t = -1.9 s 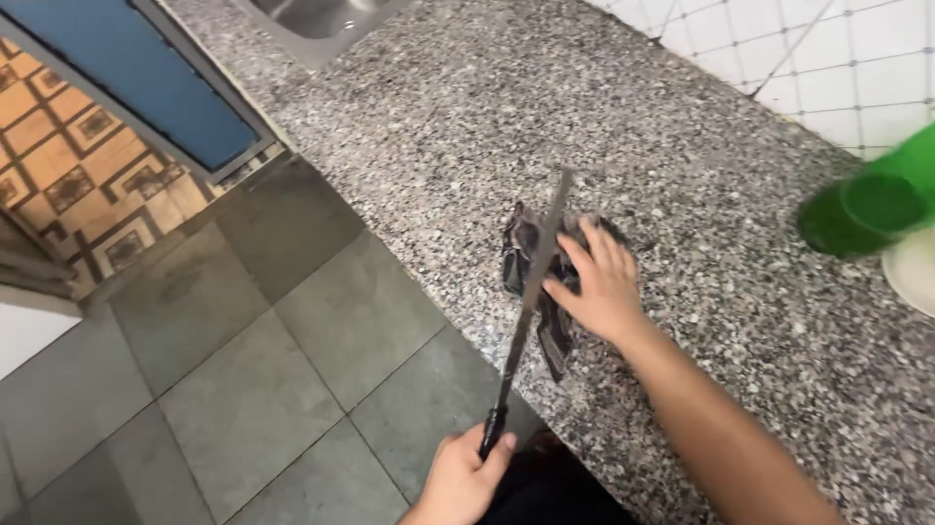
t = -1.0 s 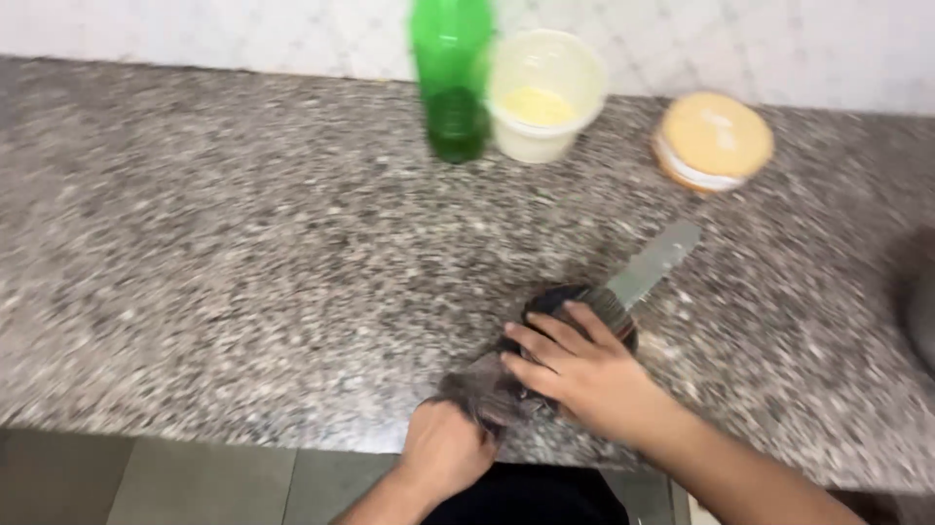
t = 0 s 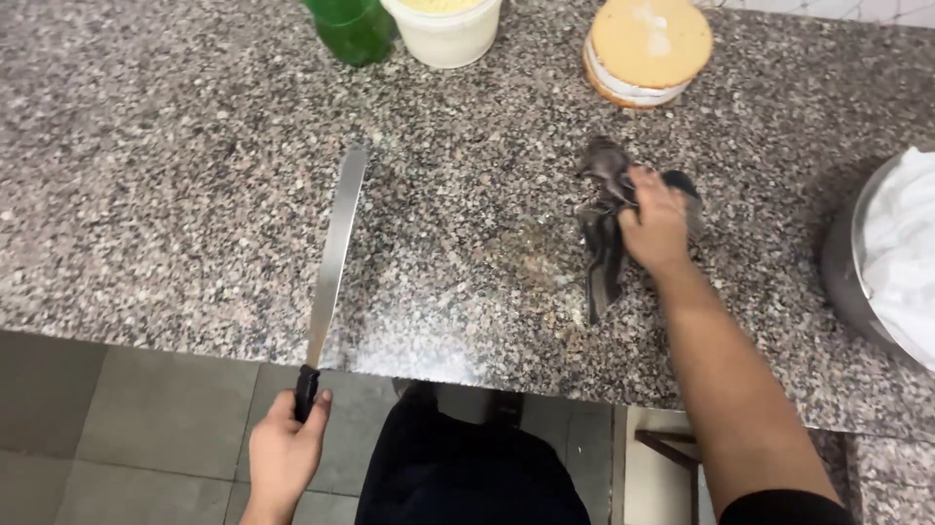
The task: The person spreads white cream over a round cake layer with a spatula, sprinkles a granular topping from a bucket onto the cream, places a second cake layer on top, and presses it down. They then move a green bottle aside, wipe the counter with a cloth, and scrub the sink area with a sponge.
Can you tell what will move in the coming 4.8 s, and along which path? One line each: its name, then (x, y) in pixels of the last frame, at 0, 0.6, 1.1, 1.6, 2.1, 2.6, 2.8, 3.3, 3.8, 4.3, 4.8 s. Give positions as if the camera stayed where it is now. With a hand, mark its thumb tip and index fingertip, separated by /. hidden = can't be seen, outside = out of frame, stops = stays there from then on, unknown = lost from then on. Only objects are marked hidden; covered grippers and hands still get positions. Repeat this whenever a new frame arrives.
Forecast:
long steel spatula with black handle: (329, 284) (326, 235) (346, 252) (342, 252) (353, 253) (353, 255) (350, 240) (354, 245) (350, 246) (352, 248) (345, 232)
dark wiping cloth: (619, 219) (505, 269) (732, 273) (492, 261) (696, 231) (492, 233) (494, 336) (737, 246) (517, 287) (534, 280) (660, 263)
left hand: (325, 393)/(307, 417) (306, 339)/(284, 348) (305, 344)/(286, 344) (296, 339)/(280, 340) (305, 341)/(287, 345) (304, 337)/(286, 345) (302, 333)/(283, 340) (304, 332)/(288, 337) (302, 331)/(284, 338) (304, 331)/(286, 335) (294, 321)/(277, 327)
right hand: (632, 203)/(643, 165) (506, 273)/(515, 233) (777, 251)/(818, 221) (489, 291)/(496, 261) (722, 203)/(732, 168) (506, 259)/(485, 241) (542, 353)/(499, 336) (768, 245)/(771, 207) (516, 308)/(500, 274) (490, 283)/(519, 265) (655, 243)/(660, 212)

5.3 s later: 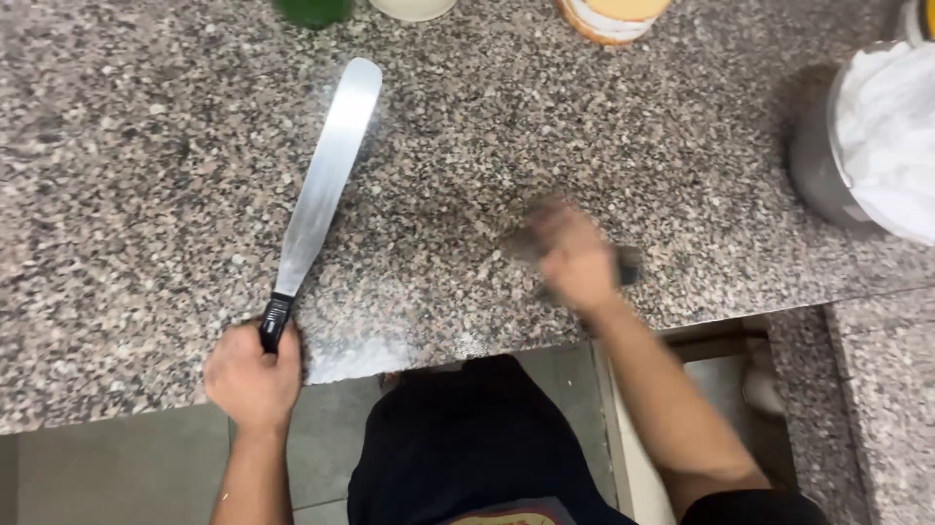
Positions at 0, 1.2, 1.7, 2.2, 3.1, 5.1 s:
long steel spatula with black handle: (314, 209) (326, 222) (299, 213) (294, 224) (325, 212) (323, 288)
dark wiping cloth: (558, 251) (745, 248) (614, 268) (705, 264) (654, 249) (662, 57)
left hand: (288, 322)/(268, 333) (304, 328)/(281, 356) (282, 325)/(263, 345) (286, 332)/(268, 359) (300, 315)/(280, 341) (321, 347)/(306, 364)
right hand: (541, 253)/(537, 223) (791, 215)/(798, 198) (601, 302)/(594, 277) (678, 295)/(674, 295) (653, 250)/(658, 234) (650, 68)/(659, 34)

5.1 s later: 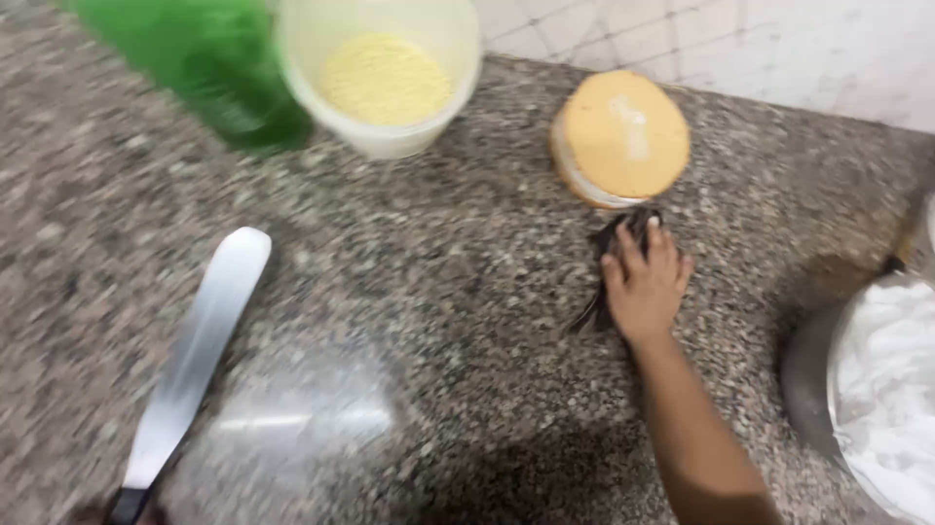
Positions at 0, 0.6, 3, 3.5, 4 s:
long steel spatula with black handle: (178, 394) (133, 321) outside hidden hidden
dark wiping cloth: (619, 251) (315, 249) (662, 312) (443, 228) outside
left hand: (140, 477)/(111, 495) (62, 465)/(22, 482) outside unknown
right hand: (605, 257)/(622, 226) (312, 274)/(311, 237) (646, 330)/(683, 301) (449, 252)/(459, 208) outside

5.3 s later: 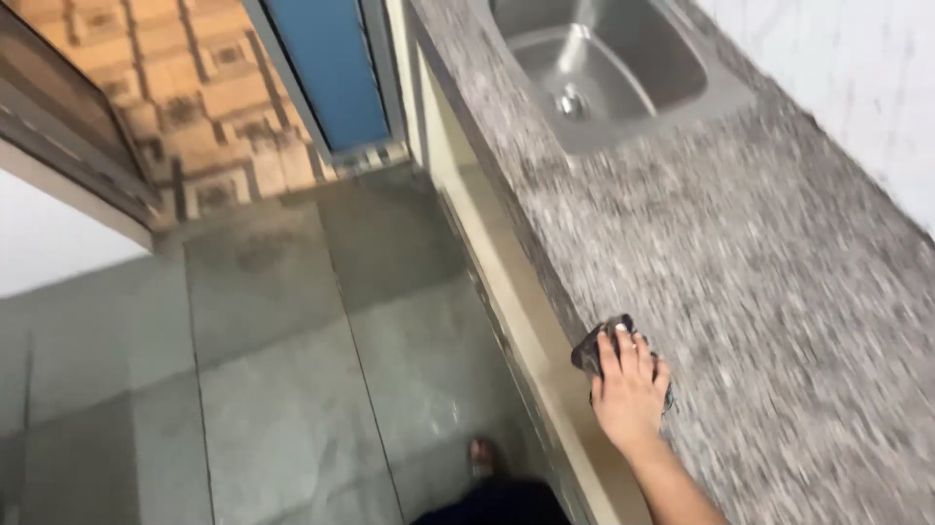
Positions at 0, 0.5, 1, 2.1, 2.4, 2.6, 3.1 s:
long steel spatula with black handle: hidden hidden (242, 157) hidden hidden hidden outside
dark wiping cloth: (608, 347) (519, 179) (446, 51) (510, 123) (552, 224) (553, 174) (816, 24)
right hand: (595, 370)/(605, 327) (514, 211)/(518, 167) (442, 80)/(440, 41) (501, 135)/(538, 112) (545, 224)/(585, 225) (554, 178)/(595, 172) (811, 24)/(866, 7)

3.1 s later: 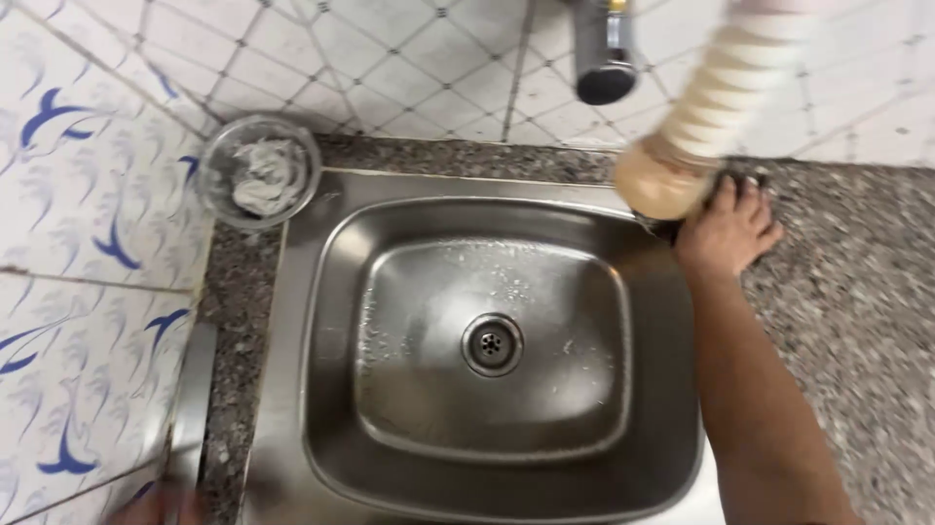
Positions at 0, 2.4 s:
long steel spatula with black handle: (187, 435) (326, 280)
dark wiping cloth: (698, 204) (495, 92)
right hand: (695, 207)/(733, 176) (500, 108)/(497, 79)

